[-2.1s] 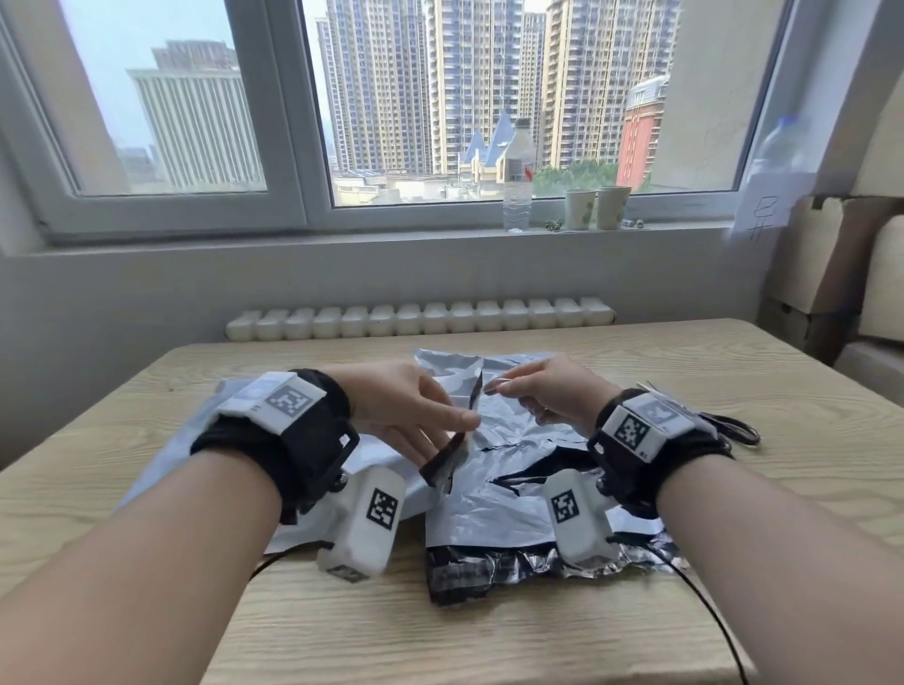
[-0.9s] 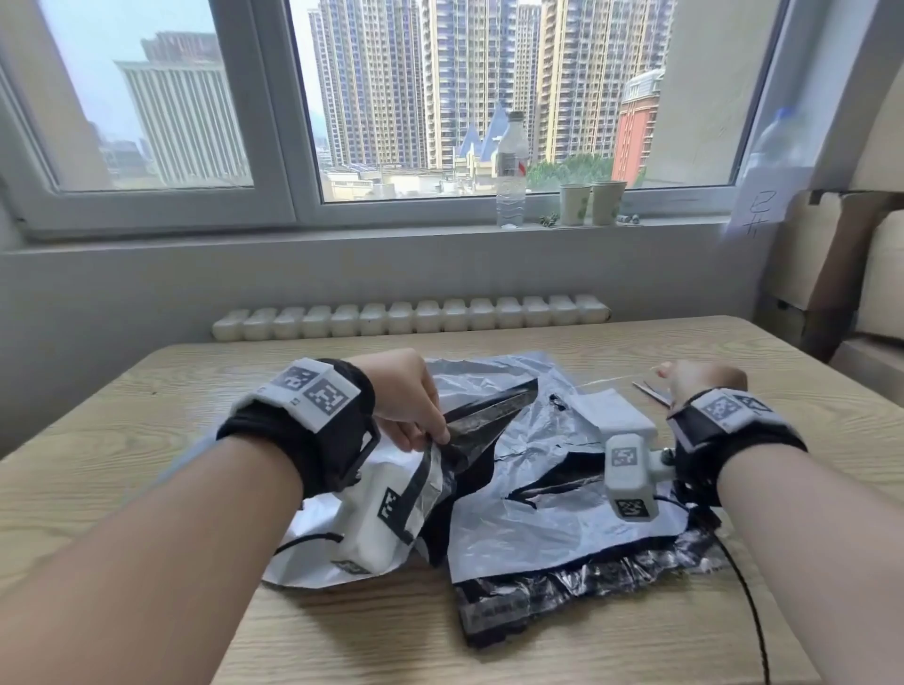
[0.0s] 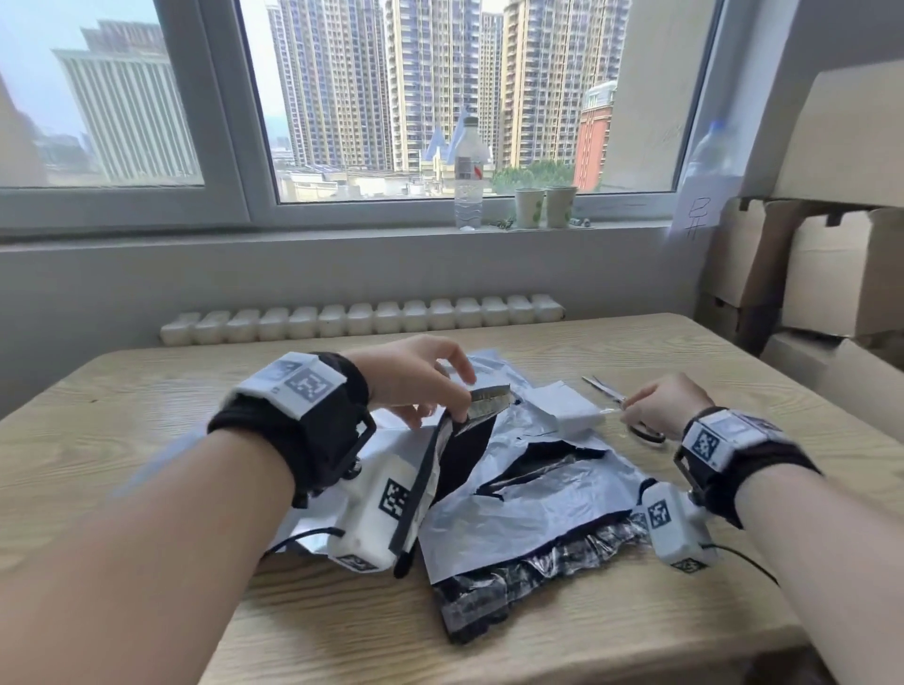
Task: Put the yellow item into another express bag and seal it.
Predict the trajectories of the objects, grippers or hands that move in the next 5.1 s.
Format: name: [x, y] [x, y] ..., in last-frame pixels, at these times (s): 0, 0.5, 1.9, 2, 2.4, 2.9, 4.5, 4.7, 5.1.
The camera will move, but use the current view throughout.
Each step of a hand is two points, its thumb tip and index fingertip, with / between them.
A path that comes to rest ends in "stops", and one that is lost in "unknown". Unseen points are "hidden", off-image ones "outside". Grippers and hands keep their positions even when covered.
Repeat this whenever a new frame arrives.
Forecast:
intact grey express bag: [328, 501] [336, 514] [334, 359] [320, 336] [279, 301] [266, 283] [324, 468] [322, 468] [319, 454]
left hand: [457, 414]/[473, 388] [488, 380]/[484, 384] [351, 179]/[341, 202] [310, 137]/[307, 173] [120, 63]/[120, 66] [44, 120]/[54, 100] [202, 491]/[186, 509] [210, 498]/[183, 509] [337, 473]/[328, 420]
right hand: [624, 421]/[628, 425] [601, 349]/[609, 394] [483, 377]/[444, 377] [467, 403]/[433, 384] [423, 194]/[431, 197] [359, 125]/[359, 134] [441, 463]/[441, 478] [447, 471]/[454, 484] [340, 471]/[345, 422]

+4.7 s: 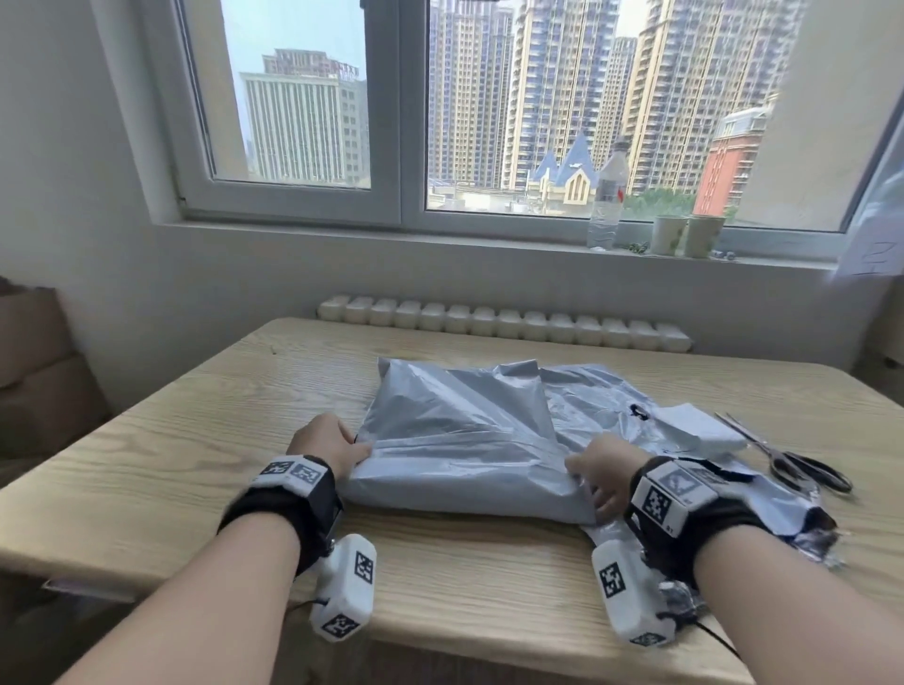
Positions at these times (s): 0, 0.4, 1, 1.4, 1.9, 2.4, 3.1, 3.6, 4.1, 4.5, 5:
intact grey express bag: [466, 441] [463, 430] [470, 441] [467, 446] [470, 439] [463, 423] [484, 459] stops
white shipping label: [699, 427] [699, 427] [699, 427] [699, 427] [699, 427] [699, 427] [699, 427] [699, 427] [687, 425] [678, 425] [677, 379]
left hand: [370, 446]/[352, 449] [474, 449]/[467, 402] [453, 424]/[437, 383] [428, 474]/[417, 411] [429, 429]/[436, 438] [451, 469]/[444, 434] [510, 399]/[512, 401] [486, 417]/[481, 406] [503, 417]/[502, 398] [538, 397]/[533, 393] [533, 378]/[533, 378]
right hand: [576, 470]/[581, 483] [476, 448]/[481, 407] [491, 409]/[509, 383] [496, 446]/[517, 423] [496, 483]/[502, 437] [503, 462]/[499, 414] [588, 412]/[592, 424] [546, 415]/[542, 419] [603, 395]/[602, 405] [670, 435]/[691, 419] [702, 371]/[692, 382]

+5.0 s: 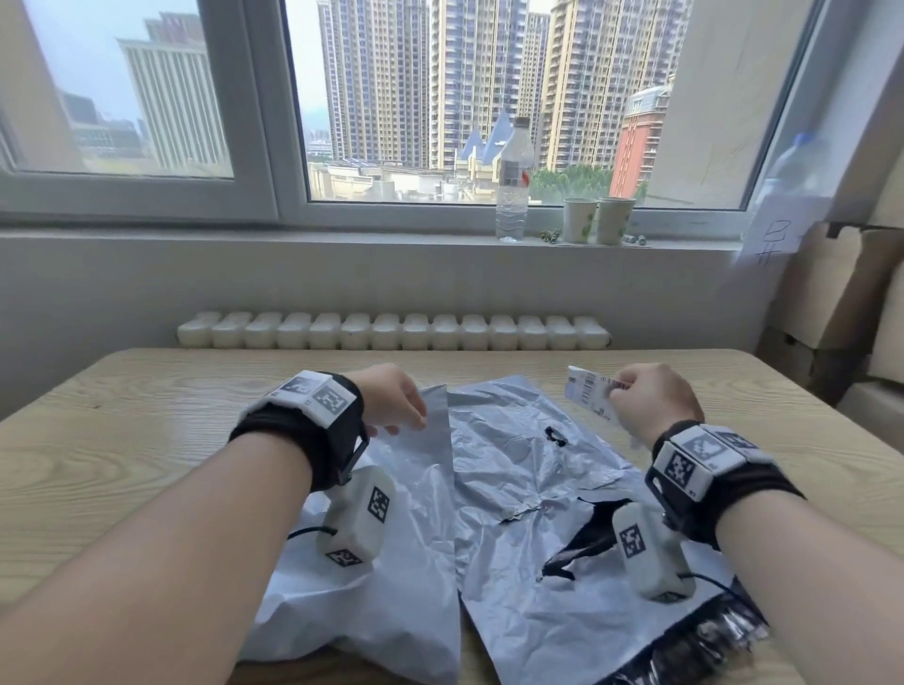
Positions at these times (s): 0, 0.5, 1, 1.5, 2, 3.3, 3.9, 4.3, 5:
white shipping label: [593, 393] [423, 379] [405, 441] [402, 445] [402, 457] [400, 459] [388, 465] [392, 474] [395, 456]
left hand: [423, 420]/[426, 416] [384, 378]/[384, 375] [369, 457]/[378, 432] [362, 438]/[366, 421] [377, 487]/[381, 427] [387, 490]/[374, 434] [386, 500]/[364, 453] [382, 500]/[371, 451] [385, 505]/[364, 455]
right hand: [617, 390]/[607, 403] [449, 407]/[449, 386] [422, 465]/[416, 438] [425, 472]/[401, 441] [400, 487]/[407, 443] [391, 495]/[421, 453] [384, 484]/[388, 456] [373, 480]/[368, 439] [396, 500]/[390, 460]

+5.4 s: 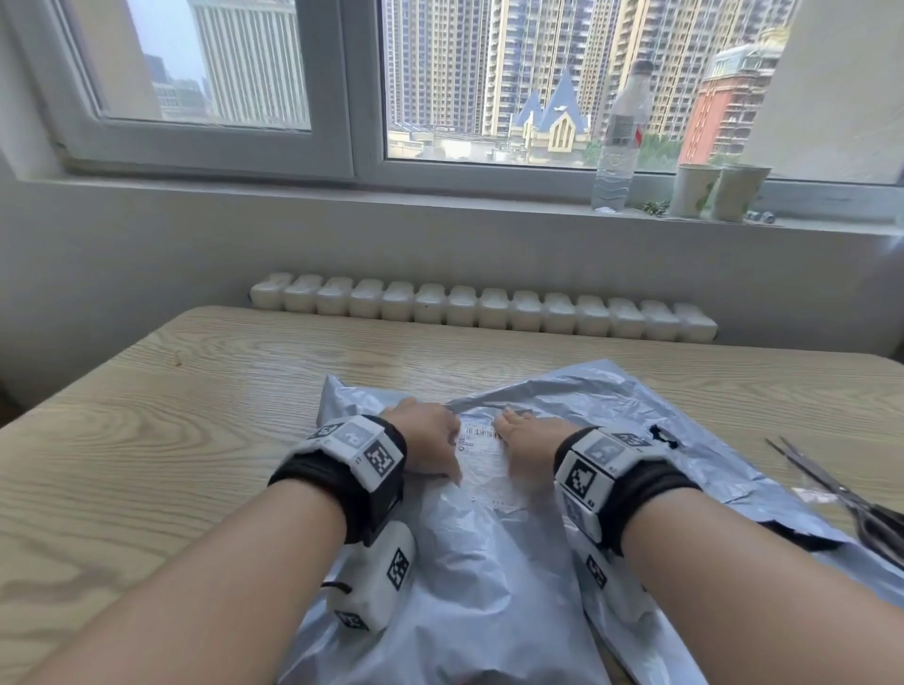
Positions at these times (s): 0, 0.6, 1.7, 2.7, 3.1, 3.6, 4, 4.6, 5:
white shipping label: [483, 452] [492, 440] [496, 451] [492, 466] [492, 463] [489, 437] [483, 472] [484, 458] [488, 462]
left hand: [461, 472]/[451, 441] [442, 453]/[469, 421] [471, 462]/[474, 431] [471, 498]/[471, 430] [469, 497]/[471, 433] [456, 482]/[447, 451] [453, 478]/[447, 445] [472, 492]/[466, 425] [473, 494]/[466, 423]
right hand: [516, 466]/[492, 414] [469, 482]/[453, 458] [518, 470]/[477, 474] [517, 485]/[508, 465] [521, 482]/[519, 478] [473, 488]/[464, 482] [483, 452]/[464, 413] [503, 481]/[491, 466] [514, 452]/[492, 414]

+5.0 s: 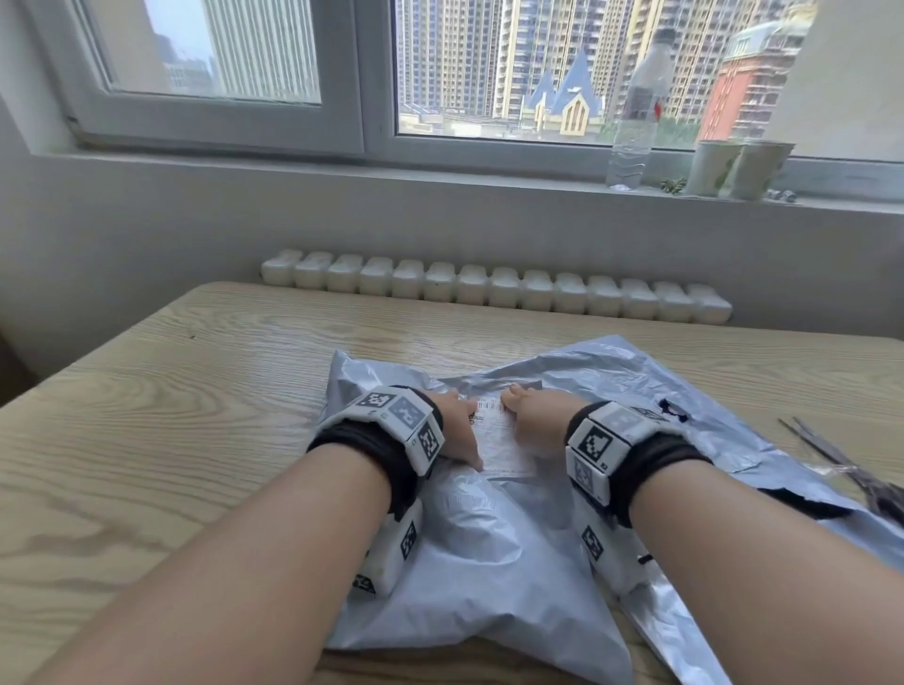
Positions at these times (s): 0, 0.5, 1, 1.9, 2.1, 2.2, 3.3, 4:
white shipping label: [497, 435] [498, 421] [508, 435] [490, 437] [493, 420] [494, 417] [497, 444] [503, 419]
left hand: [483, 464]/[476, 397] [481, 465]/[475, 395] [482, 466]/[476, 394] [485, 468]/[469, 394] [483, 465]/[467, 391] [484, 465]/[468, 393] [485, 476]/[461, 399] [472, 444]/[475, 398]
right hand: [524, 425]/[502, 389] [532, 452]/[486, 458] [553, 454]/[521, 454] [511, 442]/[501, 428] [504, 464]/[502, 461] [504, 459]/[499, 453] [496, 411]/[473, 389] [496, 473]/[485, 469]

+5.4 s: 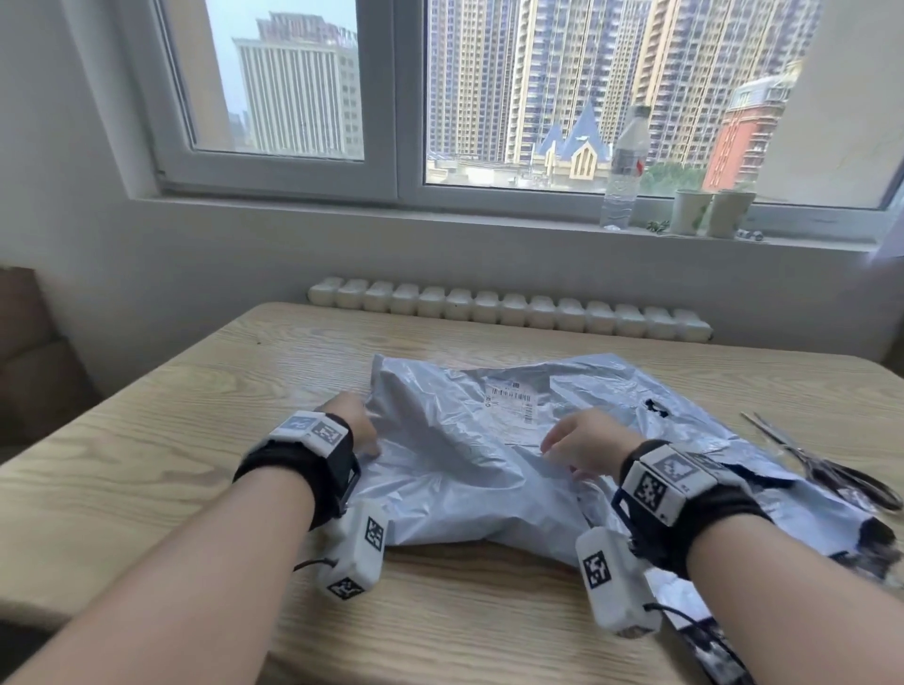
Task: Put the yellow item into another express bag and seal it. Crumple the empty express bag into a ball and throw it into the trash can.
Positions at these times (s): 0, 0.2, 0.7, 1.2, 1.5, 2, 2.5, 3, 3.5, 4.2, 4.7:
intact grey express bag: [473, 455] [466, 455] [462, 458] [394, 401] [351, 357] [355, 372] [330, 358] [342, 378] stops
torn grey express bag: [692, 452] [692, 452] [692, 452] [692, 452] [692, 452] [692, 452] [692, 452] [692, 452] [637, 484] [607, 440] [605, 448]
left hand: [374, 453]/[355, 418] [359, 456]/[355, 441] [372, 421]/[372, 381] [299, 345]/[326, 332] [273, 307]/[291, 294] [370, 346]/[329, 329] [410, 357]/[393, 331] [604, 436]/[607, 428] [602, 550]/[642, 498] [592, 453]/[583, 470] [561, 440]/[533, 398]
right hand: [556, 455]/[549, 459] [559, 447]/[548, 454] [548, 462]/[530, 447] [483, 408]/[459, 383] [431, 370]/[408, 347] [418, 384]/[411, 370] [490, 380]/[483, 367] [752, 443]/[693, 416] [796, 594]/[714, 496] [673, 464]/[671, 438] [638, 510]/[653, 450]

